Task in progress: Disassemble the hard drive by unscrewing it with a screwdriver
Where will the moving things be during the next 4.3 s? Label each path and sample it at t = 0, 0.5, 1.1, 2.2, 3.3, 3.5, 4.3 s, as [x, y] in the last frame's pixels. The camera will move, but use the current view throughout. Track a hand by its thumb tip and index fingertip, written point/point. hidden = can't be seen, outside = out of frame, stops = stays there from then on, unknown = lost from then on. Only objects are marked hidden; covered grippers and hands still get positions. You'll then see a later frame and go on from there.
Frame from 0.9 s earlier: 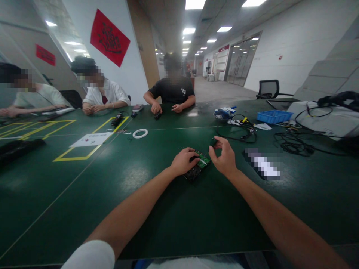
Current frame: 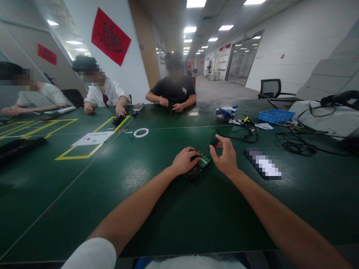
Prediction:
screwdriver with dark green handle: [214, 143] [215, 144] [223, 138] [215, 153] [216, 151] [216, 153] [214, 158]
left hand: [200, 158]/[201, 155] [199, 156]/[199, 154] [179, 147]/[179, 146] [202, 148]/[201, 151] [205, 148]/[202, 149] [202, 149]/[201, 149] [200, 159]/[199, 148]
right hand: [212, 147]/[217, 135] [212, 146]/[220, 134] [218, 143]/[227, 132] [205, 151]/[204, 151] [206, 151]/[206, 152] [208, 155]/[209, 156] [209, 159]/[210, 161]

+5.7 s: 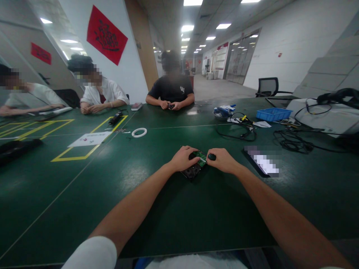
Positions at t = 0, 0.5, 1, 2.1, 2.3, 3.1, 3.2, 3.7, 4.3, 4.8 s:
screwdriver with dark green handle: [212, 157] [212, 157] [212, 157] [225, 145] [222, 146] [222, 144] [219, 145] stops
right hand: [208, 159]/[208, 160] [207, 159]/[209, 161] [208, 159]/[209, 161] [227, 135]/[222, 142] [222, 135]/[216, 143] [228, 134]/[218, 141] [226, 135]/[216, 142] stops

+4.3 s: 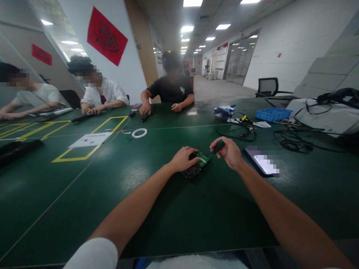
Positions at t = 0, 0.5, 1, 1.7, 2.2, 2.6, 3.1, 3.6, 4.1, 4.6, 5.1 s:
screwdriver with dark green handle: [218, 148] [218, 147] [213, 150] [212, 149] [215, 146] [213, 148] stops
left hand: [200, 159]/[199, 151] [200, 159]/[199, 152] [200, 159]/[199, 151] [200, 157]/[197, 150] [193, 151]/[193, 152] [193, 153]/[194, 149] [192, 156]/[193, 154] stops
right hand: [222, 136]/[214, 145] [223, 136]/[215, 144] [217, 139]/[209, 147] [215, 140]/[211, 143] [221, 136]/[212, 140] [217, 139]/[211, 140] [215, 140]/[210, 141] [216, 140]/[210, 144] [216, 141]/[212, 143] stops

